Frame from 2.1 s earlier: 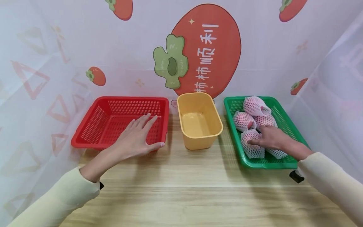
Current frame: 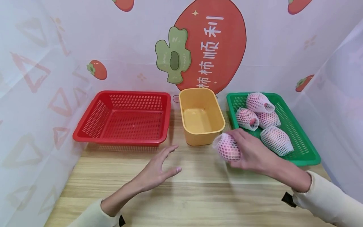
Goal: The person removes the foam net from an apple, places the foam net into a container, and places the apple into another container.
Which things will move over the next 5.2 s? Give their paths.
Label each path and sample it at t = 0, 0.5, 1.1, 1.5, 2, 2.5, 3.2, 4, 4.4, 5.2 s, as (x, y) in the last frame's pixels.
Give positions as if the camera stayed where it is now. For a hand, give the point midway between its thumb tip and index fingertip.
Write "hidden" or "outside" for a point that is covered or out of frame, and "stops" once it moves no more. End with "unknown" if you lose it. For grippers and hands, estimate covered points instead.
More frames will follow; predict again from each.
red apple: (229, 148) (213, 165) (206, 168) (204, 169) (202, 170) (198, 169) (193, 167) (177, 158) (167, 146) (150, 111)
white foam net: (228, 148) (212, 165) (204, 168) (203, 169) (201, 170) (198, 169) (199, 167) (210, 150) (209, 131) (200, 120)
left hand: (177, 157) (179, 161) (189, 166) (193, 166) (192, 170) (191, 172) (190, 167) (177, 157) (168, 145) (148, 109)
right hand: (226, 147) (211, 166) (204, 169) (202, 169) (199, 170) (197, 169) (200, 167) (217, 150) (217, 131) (203, 120)

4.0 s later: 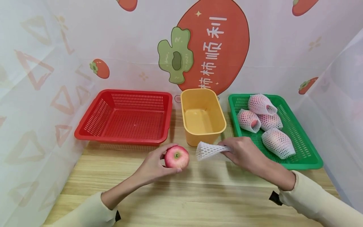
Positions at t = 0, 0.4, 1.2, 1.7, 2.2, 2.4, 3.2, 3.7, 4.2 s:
red apple: (177, 158) (168, 146) (150, 111) (151, 103) (152, 105) (153, 105) (154, 112) stops
white foam net: (210, 151) (210, 132) (201, 121) (202, 123) (200, 128) stops
red apple: (277, 142) (277, 142) (277, 142) (277, 142) (277, 142) (277, 142) (277, 142) (277, 142) (266, 142)
white foam net: (278, 143) (278, 143) (278, 143) (278, 143) (278, 143) (278, 143) (278, 143) (278, 143) (266, 144)
left hand: (177, 158) (169, 145) (150, 109) (150, 101) (151, 102) (152, 103) (153, 109) stops
right hand: (217, 151) (218, 133) (204, 121) (204, 122) (213, 119) (221, 117) (267, 131) (276, 144) (272, 146)

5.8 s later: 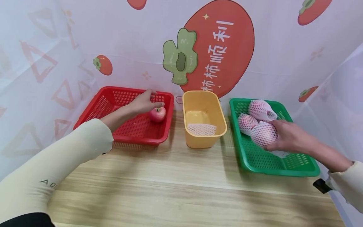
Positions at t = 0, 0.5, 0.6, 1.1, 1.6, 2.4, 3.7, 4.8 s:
red apple: (265, 135) (246, 144) (242, 147) (227, 158) (215, 169) (209, 174) (200, 172) (195, 169)
white foam net: (265, 136) (245, 144) (241, 147) (226, 157) (214, 169) (207, 174) (200, 172) (200, 170)
left hand: (157, 99) (164, 111) (166, 115) (175, 133) (178, 144) (189, 167) (192, 172) (191, 168)
right hand: (263, 138) (243, 147) (239, 149) (225, 158) (213, 170) (206, 175) (197, 173) (201, 170)

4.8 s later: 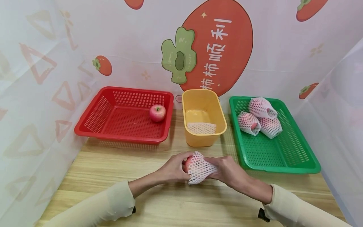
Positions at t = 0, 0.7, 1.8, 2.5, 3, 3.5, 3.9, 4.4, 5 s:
red apple: (195, 167) (189, 168) (176, 152) (161, 125) (147, 100) (135, 86) (135, 90) (135, 98) (138, 105)
white foam net: (200, 168) (208, 166) (214, 132) (206, 109) (200, 103) (198, 113) stops
left hand: (191, 167) (192, 170) (177, 153) (161, 123) (146, 97) (134, 82) (133, 85) (134, 95) (137, 102)
right hand: (201, 168) (212, 167) (217, 131) (208, 107) (201, 101) (200, 101) (210, 98) (235, 95) (258, 103)

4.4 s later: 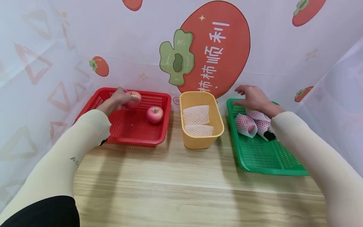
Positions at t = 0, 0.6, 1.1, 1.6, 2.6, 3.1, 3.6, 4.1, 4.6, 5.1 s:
red apple: (132, 100) (135, 107) (137, 110) stops
red apple: (256, 113) (256, 113) (256, 109) (255, 109) (260, 105) (257, 99) (247, 107) (235, 124) (226, 144) (216, 160)
white foam net: (258, 114) (258, 114) (256, 110) (255, 110) (260, 105) (256, 99) (246, 108) (234, 124) (225, 144) (215, 160)
left hand: (131, 96) (134, 103) (132, 104) (132, 105) (135, 98) (138, 93) (151, 99) (161, 113) (170, 126) (174, 140)
right hand: (232, 98) (255, 105) (254, 112) (252, 111) (257, 106) (254, 99) (241, 107) (229, 123) (221, 144) (211, 160)

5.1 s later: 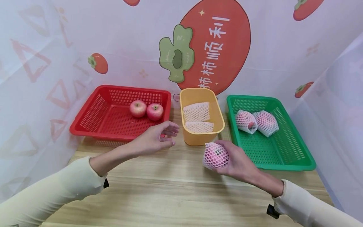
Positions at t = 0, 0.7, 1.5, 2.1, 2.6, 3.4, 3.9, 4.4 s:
red apple: (217, 156) (207, 162) (203, 164) (198, 167) (194, 165) (189, 166) (183, 161) (175, 153)
white foam net: (216, 156) (206, 162) (202, 164) (199, 167) (200, 166) (203, 167) (213, 156) (216, 132)
left hand: (174, 137) (184, 156) (192, 163) (192, 169) (192, 168) (190, 168) (184, 162) (175, 153)
right hand: (212, 156) (202, 162) (198, 164) (194, 168) (197, 169) (204, 170) (214, 156) (217, 132)

